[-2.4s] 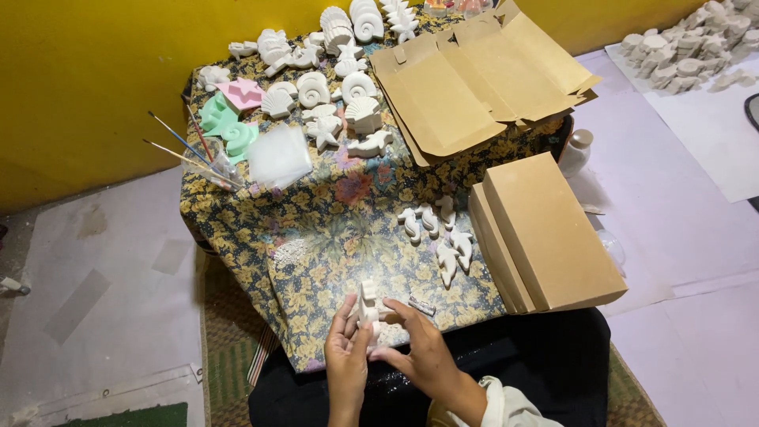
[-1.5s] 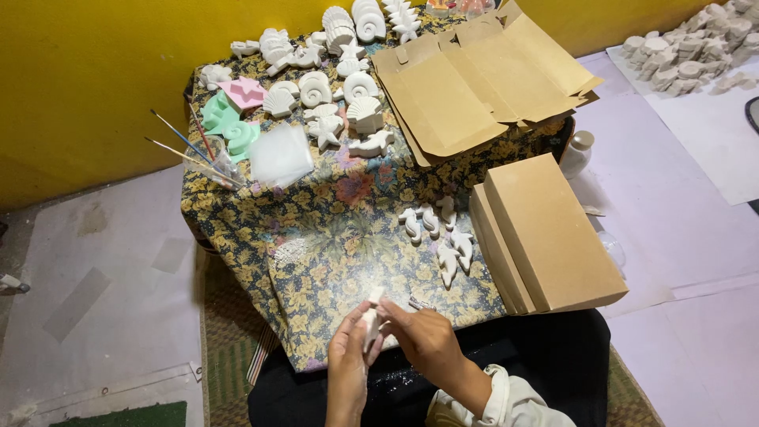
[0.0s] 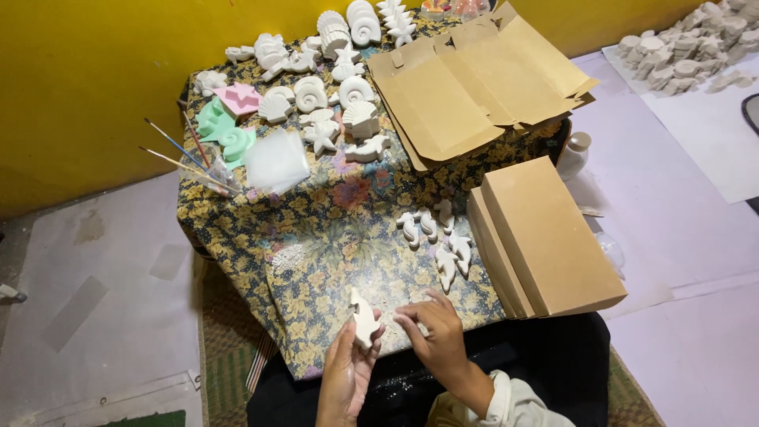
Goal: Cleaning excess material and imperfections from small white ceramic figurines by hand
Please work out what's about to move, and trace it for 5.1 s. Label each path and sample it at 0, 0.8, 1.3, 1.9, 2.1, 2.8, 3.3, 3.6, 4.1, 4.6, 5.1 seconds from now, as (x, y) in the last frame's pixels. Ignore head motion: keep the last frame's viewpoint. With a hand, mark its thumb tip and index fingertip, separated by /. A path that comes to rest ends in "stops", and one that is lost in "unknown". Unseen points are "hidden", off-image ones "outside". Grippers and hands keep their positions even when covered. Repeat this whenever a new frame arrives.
white ceramic dolphin figurine: (363, 320) (422, 289) (426, 275) (433, 269) (432, 269) stops
small grey-white scraping tool: (421, 312) (421, 312) (421, 312) (421, 312) (421, 312) (421, 312) hidden hidden hidden hidden (399, 299)
left hand: (351, 325)/(367, 313) (378, 292)/(386, 278) (421, 275)/(415, 268) (425, 271)/(418, 264) (424, 271)/(418, 263) (389, 259)/(378, 237) (283, 314)/(246, 302) (273, 367)/(253, 358) (317, 380)/(288, 354) (323, 372)/(295, 351) (321, 372)/(299, 350)
right hand: (396, 318)/(396, 316) (439, 298)/(433, 286) (457, 301)/(457, 286) (455, 298)/(455, 274) (450, 293)/(453, 272) (453, 290)/(461, 262) (384, 281)/(387, 245) (355, 279)/(348, 263) (336, 265)/(329, 235) (324, 260)/(300, 248) (405, 300)/(397, 294)

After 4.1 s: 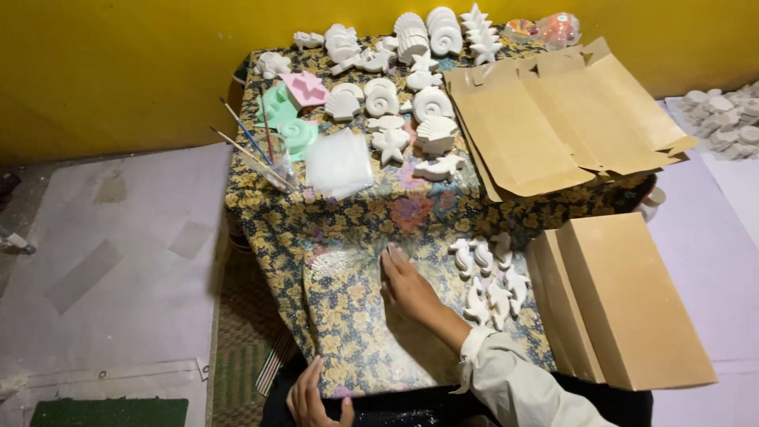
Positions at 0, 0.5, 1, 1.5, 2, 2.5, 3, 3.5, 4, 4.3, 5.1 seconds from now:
small grey-white scraping tool: hidden hidden (442, 327) (460, 325) stops
left hand: (346, 398)/(321, 365) (353, 390)/(326, 361) (351, 389)/(329, 361) (351, 391)/(332, 361) (351, 391)/(331, 358) (351, 391)/(330, 359) (352, 389)/(332, 358) (350, 389)/(334, 359) (351, 386)/(336, 358) (348, 388)/(335, 357) (348, 392)/(339, 365)
right hand: (384, 281)/(383, 248) (372, 272)/(351, 255) (451, 331)/(444, 323) (461, 344)/(464, 320) (408, 389)/(428, 343) (423, 361)/(432, 311) (415, 365)/(412, 317) (408, 338)/(398, 286) (399, 352)/(368, 309) (420, 374)/(394, 321) (353, 395)/(356, 340)

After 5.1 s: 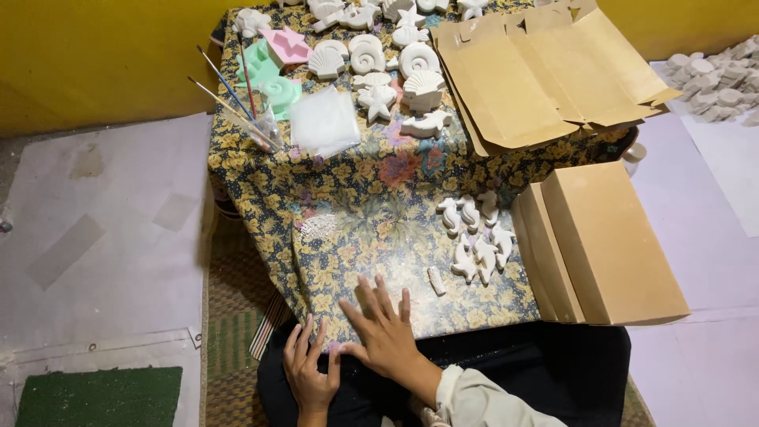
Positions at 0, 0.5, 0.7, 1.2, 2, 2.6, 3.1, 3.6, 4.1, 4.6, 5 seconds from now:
right hand: (341, 347)/(342, 297) (396, 359)/(392, 307) (403, 369)/(388, 313) (418, 367)/(388, 312) (398, 336)/(417, 287) (409, 304)/(416, 271) (410, 304)/(394, 290) (406, 303)/(394, 294) (411, 318)/(395, 304) (410, 313)/(401, 305) (403, 299)/(398, 298)

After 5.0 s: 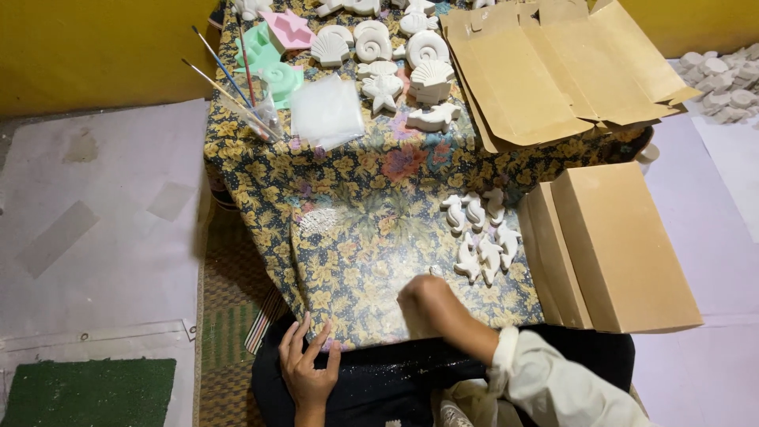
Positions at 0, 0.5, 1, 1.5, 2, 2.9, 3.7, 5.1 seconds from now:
right hand: (404, 303)/(399, 301) (332, 217)/(324, 214) (313, 204)/(312, 211) (379, 246)/(376, 249) (419, 320)/(403, 310) (404, 303)/(400, 301) (409, 320)/(400, 312) (420, 312)/(408, 294)

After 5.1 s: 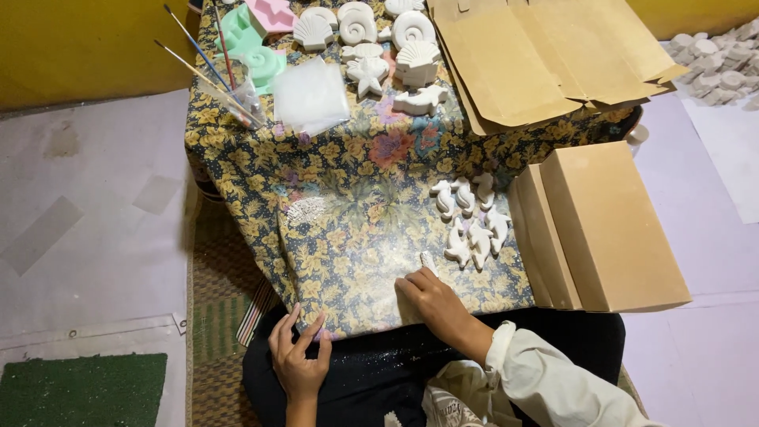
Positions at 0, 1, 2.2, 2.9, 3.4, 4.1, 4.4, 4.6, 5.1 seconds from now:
small grey-white scraping tool: (428, 262) hidden (439, 270) (468, 287) stops
right hand: (411, 297)/(398, 280) (324, 191)/(308, 185) (441, 280)/(434, 263) (406, 313)/(402, 292) (413, 319)/(406, 309) (410, 282)/(407, 277) (352, 217)/(351, 213) (323, 199)/(320, 190) (315, 189)/(319, 194)

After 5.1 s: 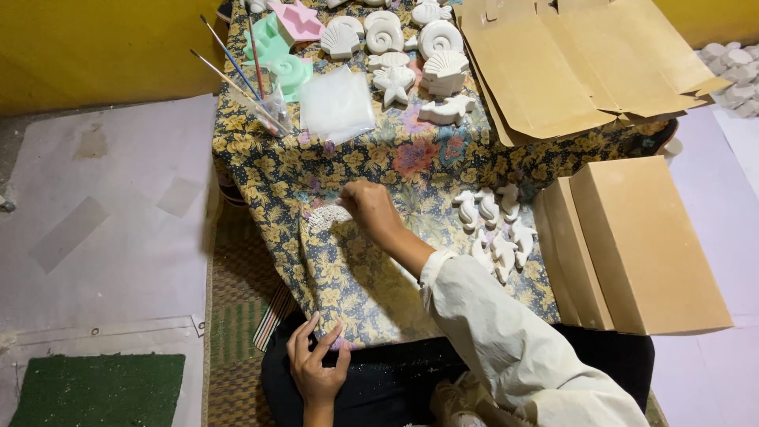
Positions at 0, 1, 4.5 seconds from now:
left hand: (347, 341)/(341, 328) (367, 324)/(372, 313) unknown
right hand: (339, 195)/(343, 201) (495, 294)/(487, 284) (418, 50)/(422, 10)

